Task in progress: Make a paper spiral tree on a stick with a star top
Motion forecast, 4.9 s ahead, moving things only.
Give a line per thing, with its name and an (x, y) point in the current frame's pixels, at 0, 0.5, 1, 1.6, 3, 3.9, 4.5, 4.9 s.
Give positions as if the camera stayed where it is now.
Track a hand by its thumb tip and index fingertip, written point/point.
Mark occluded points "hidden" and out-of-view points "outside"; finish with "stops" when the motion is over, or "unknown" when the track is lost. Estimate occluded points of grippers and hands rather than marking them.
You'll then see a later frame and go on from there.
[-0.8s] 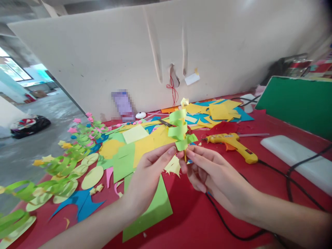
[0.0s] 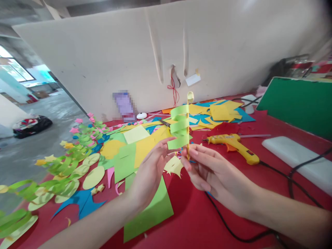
green paper spiral tree on a stick with star top: (182, 127) (178, 130) (166, 150) (152, 140) (186, 154) (198, 142) (193, 147) (190, 152)
left hand: (168, 145)/(177, 139) (153, 131)/(155, 125) (159, 134)/(160, 135) (146, 124)/(146, 125) (172, 145)/(176, 140) (197, 175)/(200, 183) (163, 210)/(163, 213) (105, 175)/(105, 175)
right hand: (188, 150)/(191, 162) (183, 156)/(180, 162) (173, 170)/(171, 175) (172, 171)/(174, 169) (190, 152)/(190, 148) (201, 132)/(211, 142) (197, 138)/(202, 145) (193, 143)/(198, 150)

